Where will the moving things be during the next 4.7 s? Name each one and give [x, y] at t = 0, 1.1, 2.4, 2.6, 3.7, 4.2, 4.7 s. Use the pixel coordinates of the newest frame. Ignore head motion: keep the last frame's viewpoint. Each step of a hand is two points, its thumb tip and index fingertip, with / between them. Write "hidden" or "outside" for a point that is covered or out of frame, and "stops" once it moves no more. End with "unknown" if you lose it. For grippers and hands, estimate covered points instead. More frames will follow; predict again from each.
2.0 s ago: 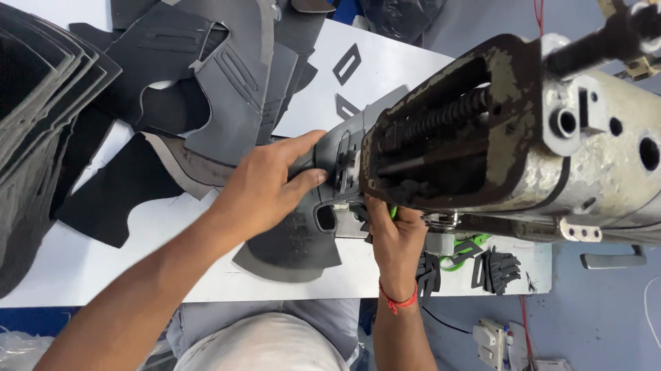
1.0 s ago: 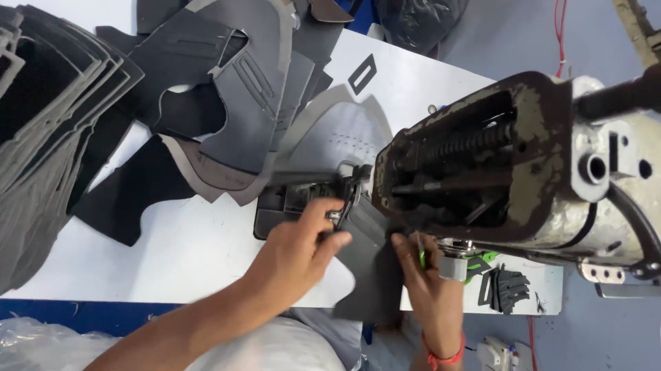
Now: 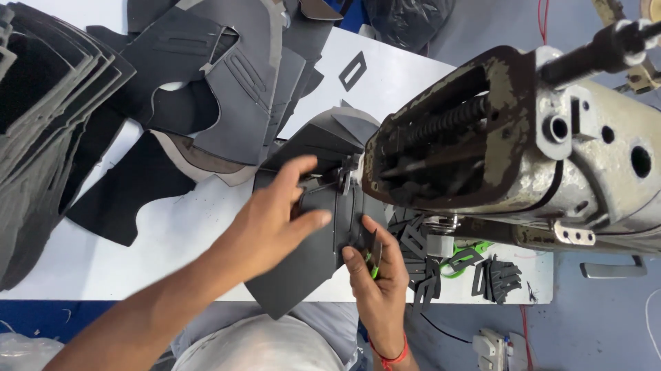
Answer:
dark gray shoe upper: [322, 199] [328, 145] [338, 103] [348, 97] [330, 146] stops
dark gray shoe upper: hidden hidden hidden hidden hidden outside [22, 192]
green-handled thread snips: [375, 261] hidden hidden hidden [438, 298] [401, 289] [466, 310]
small black slotted patch: hidden hidden hidden hidden [412, 289] [375, 278] [431, 296]
left hand: [324, 213]/[316, 167] [326, 165]/[326, 125] [345, 145]/[337, 112] [349, 149]/[344, 114] [177, 245]/[164, 222] outside unknown
right hand: [348, 250]/[364, 220] [404, 195]/[394, 204] [400, 170]/[404, 159] [409, 119]/[414, 105] [415, 295]/[416, 303] [379, 292]/[378, 284] [432, 303]/[437, 299]

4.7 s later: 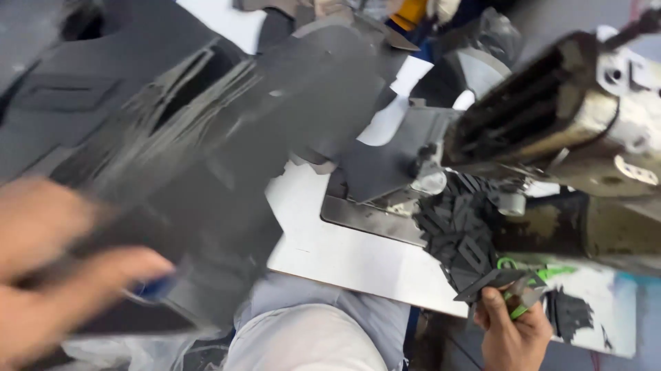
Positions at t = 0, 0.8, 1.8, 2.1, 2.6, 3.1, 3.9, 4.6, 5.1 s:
dark gray shoe upper: [188, 161] [380, 282] [374, 279] [372, 279] [376, 282] [383, 267] [369, 241] [375, 225] [370, 217]
green-handled thread snips: [524, 297] [481, 327] [455, 293] [432, 297] [422, 295] [423, 289] [424, 244] [436, 212] [436, 210]
small black slotted patch: [487, 283] [443, 312] [377, 265] [378, 265] [380, 268] [383, 262] [377, 231] [386, 211] [386, 196]
right hand: [489, 290]/[493, 287] [457, 317]/[470, 306] [436, 282]/[433, 274] [413, 288]/[409, 275] [397, 292]/[397, 274] [397, 282]/[401, 261] [394, 237]/[397, 216] [405, 208]/[407, 192] [407, 202]/[425, 198]

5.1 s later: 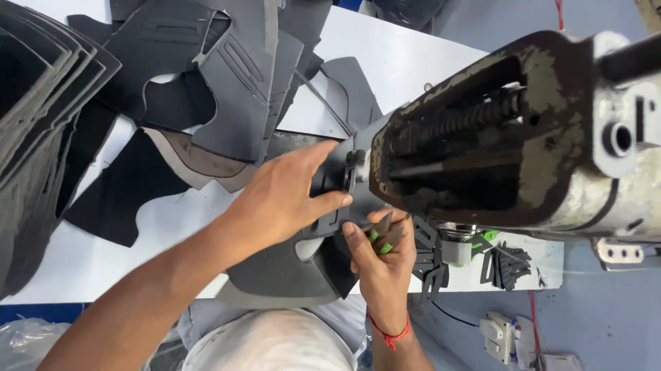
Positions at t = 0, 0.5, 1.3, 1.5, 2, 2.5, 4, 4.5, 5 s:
dark gray shoe upper: [348, 95] [348, 95] [348, 95] [348, 95] [348, 95] [260, 160] [255, 94] [285, 122] [285, 122]
dark gray shoe upper: [315, 229] [322, 201] [326, 169] [326, 168] [331, 186] [334, 207] [333, 214] [336, 220] [340, 192]
green-handled thread snips: [384, 235] [385, 218] [351, 352] [338, 333] [336, 328] [332, 315] [340, 293] [389, 265] [394, 242]
small black slotted patch: [333, 201] [338, 166] [320, 159] [316, 158] [328, 172] [327, 198] hidden [331, 222] [336, 198]
left hand: [346, 200]/[329, 144] [337, 190]/[334, 129] [337, 189]/[307, 167] [336, 188]/[306, 168] [238, 121]/[248, 123] [277, 126]/[297, 90] [335, 173]/[324, 124] [340, 252]/[328, 187] [347, 221]/[325, 160]
right hand: [350, 227]/[371, 219] [358, 198]/[359, 206] [316, 348]/[325, 338] [311, 334]/[316, 327] [310, 326]/[313, 321] [320, 314]/[310, 309] [323, 282]/[340, 246] [360, 258]/[380, 224] [369, 229]/[374, 223]

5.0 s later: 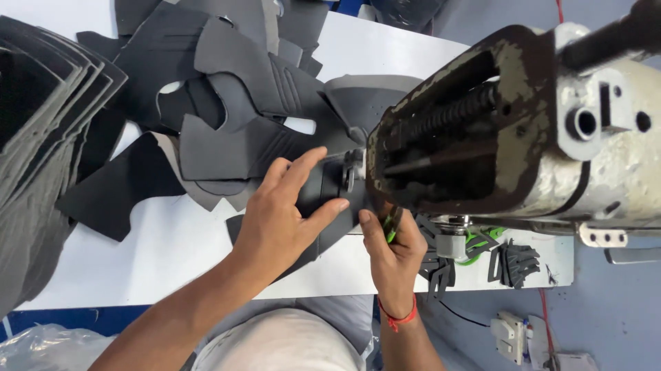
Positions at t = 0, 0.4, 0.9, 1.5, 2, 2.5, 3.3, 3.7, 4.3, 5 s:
dark gray shoe upper: [336, 180] [337, 161] [300, 208] [324, 213] [326, 206] [327, 189] [331, 147] [347, 187] [344, 192] [329, 185]
green-handled thread snips: [390, 226] [393, 212] [423, 270] [405, 231] [409, 223] hidden hidden [431, 237] [431, 235] [377, 262]
small black slotted patch: [333, 185] [338, 163] [341, 214] [350, 212] [355, 199] [354, 158] [363, 193] [367, 212] [366, 212] [350, 213]
left hand: [342, 205]/[319, 148] [328, 172]/[321, 125] [365, 360]/[359, 361] [333, 230]/[325, 177] [337, 206]/[327, 161] [341, 168]/[336, 120] [354, 184]/[348, 167] [349, 218]/[343, 192] [343, 214]/[339, 194] [327, 227]/[317, 172]
right hand: [366, 214]/[370, 208] [370, 191]/[371, 184] [409, 244]/[420, 222] [379, 222]/[386, 203] [385, 209]/[385, 208] [389, 195]/[386, 191] [429, 207]/[434, 195] [407, 224]/[419, 229] [405, 225]/[412, 227] [349, 252]/[363, 219]

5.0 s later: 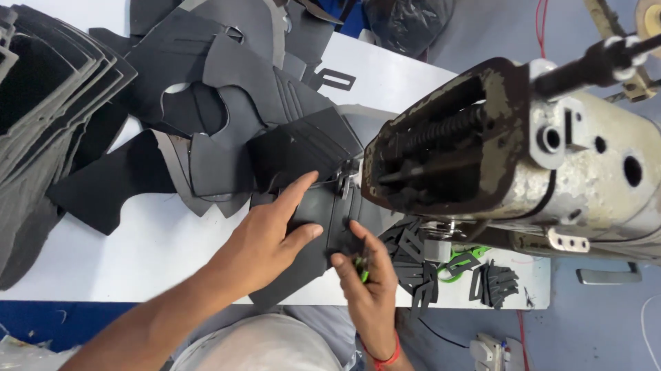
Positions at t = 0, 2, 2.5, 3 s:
dark gray shoe upper: [322, 191] [332, 123] stops
green-handled thread snips: [364, 267] hidden [483, 232] [499, 298]
small black slotted patch: [341, 218] [357, 132] stops
right hand: [337, 256]/[353, 225] [434, 176]/[440, 163] [451, 225]/[462, 209] [474, 279]/[478, 285]

